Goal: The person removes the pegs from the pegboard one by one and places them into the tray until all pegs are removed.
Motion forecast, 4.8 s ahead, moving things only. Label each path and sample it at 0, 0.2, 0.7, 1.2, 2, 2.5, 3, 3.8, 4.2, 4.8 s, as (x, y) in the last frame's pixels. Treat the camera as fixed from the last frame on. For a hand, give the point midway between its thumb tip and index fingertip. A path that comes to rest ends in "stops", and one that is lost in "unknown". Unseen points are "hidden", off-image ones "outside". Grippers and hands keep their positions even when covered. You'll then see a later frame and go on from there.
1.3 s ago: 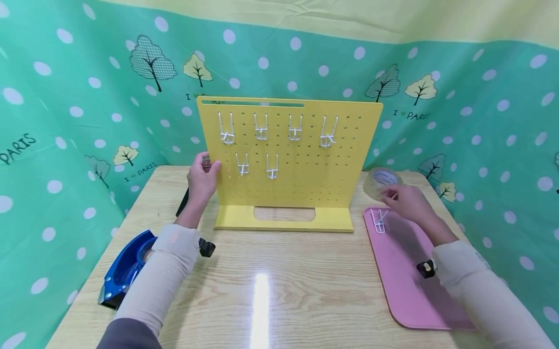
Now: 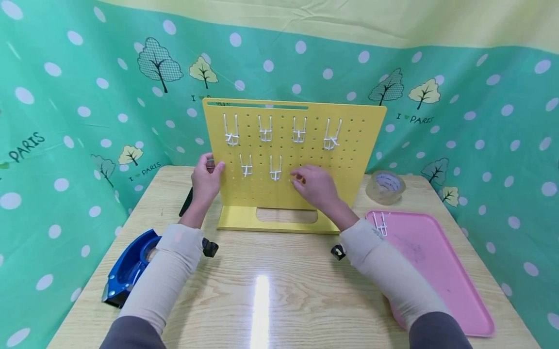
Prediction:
white wire peg hook: (275, 172) (275, 172) (275, 171) (274, 171) (302, 180) (334, 188) (373, 192) (401, 223) stops
right hand: (289, 178) (277, 174) (271, 173) (272, 172) (299, 184) (331, 193) (373, 196) (401, 223) (400, 229) (402, 225)

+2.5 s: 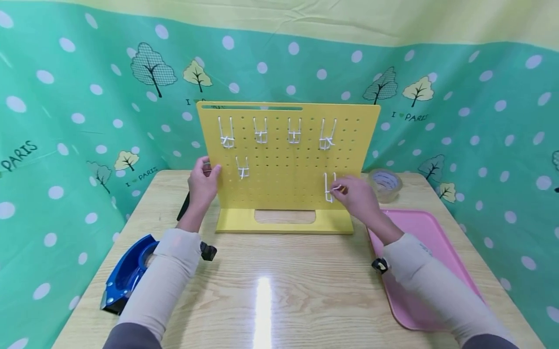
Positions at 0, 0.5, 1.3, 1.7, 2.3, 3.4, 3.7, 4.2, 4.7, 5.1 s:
white wire peg hook: (330, 188) (369, 191) (399, 221) (398, 224) stops
right hand: (328, 192) (370, 195) (399, 221) (398, 227) (400, 223) (348, 192) (322, 191) (283, 184) (247, 174) (237, 171)

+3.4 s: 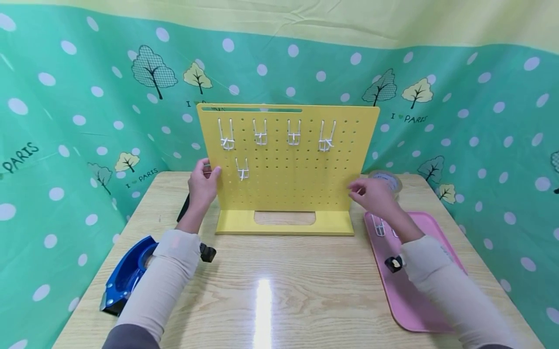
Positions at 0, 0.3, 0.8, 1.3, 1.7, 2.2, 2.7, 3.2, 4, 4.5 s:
white wire peg hook: (243, 171) (243, 171) (243, 171) (243, 171) (242, 172) (241, 172) (243, 172) (276, 181) (349, 189) (402, 187)
right hand: (348, 193) (322, 192) (283, 186) (247, 175) (237, 172) (237, 171) (239, 173) (271, 183) (348, 190) (402, 188)

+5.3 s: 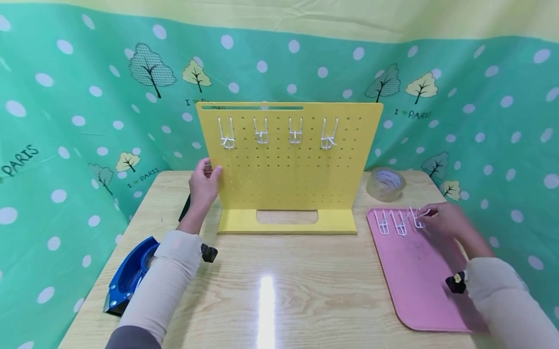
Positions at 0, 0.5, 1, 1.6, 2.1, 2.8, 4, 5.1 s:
white wire peg hook: (328, 138) (328, 138) (328, 138) (328, 138) (328, 138) (328, 137) (376, 161) (431, 214)
right hand: (418, 220) (414, 227) (428, 209) (398, 158) (343, 143) (326, 137) (375, 163) (432, 218)

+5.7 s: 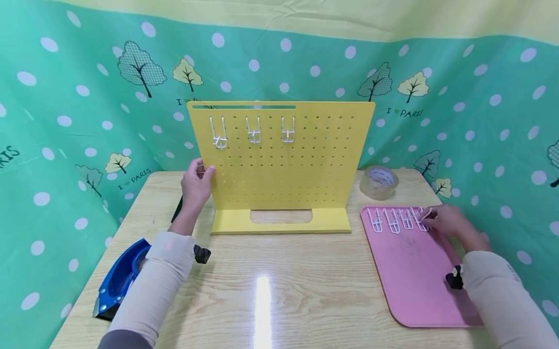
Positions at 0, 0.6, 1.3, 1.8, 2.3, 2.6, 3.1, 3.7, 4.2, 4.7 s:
white wire peg hook: (288, 133) (288, 133) (288, 133) (288, 133) (288, 133) (288, 133) (288, 131) (288, 131) (300, 143) (343, 185)
right hand: (422, 224) (427, 222) (423, 186) (371, 166) (318, 145) (296, 135) (284, 130) (285, 129) (298, 143) (341, 187)

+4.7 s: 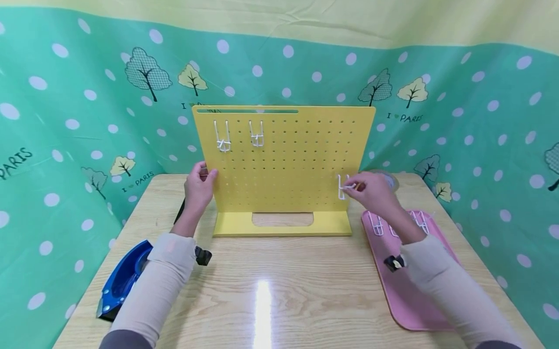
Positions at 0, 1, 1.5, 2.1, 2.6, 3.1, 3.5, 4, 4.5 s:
white wire peg hook: (344, 188) (384, 241) (385, 246) stops
right hand: (342, 190) (381, 245) (382, 248) (391, 236) (378, 210) (340, 190) (304, 167) (266, 143) (250, 135)

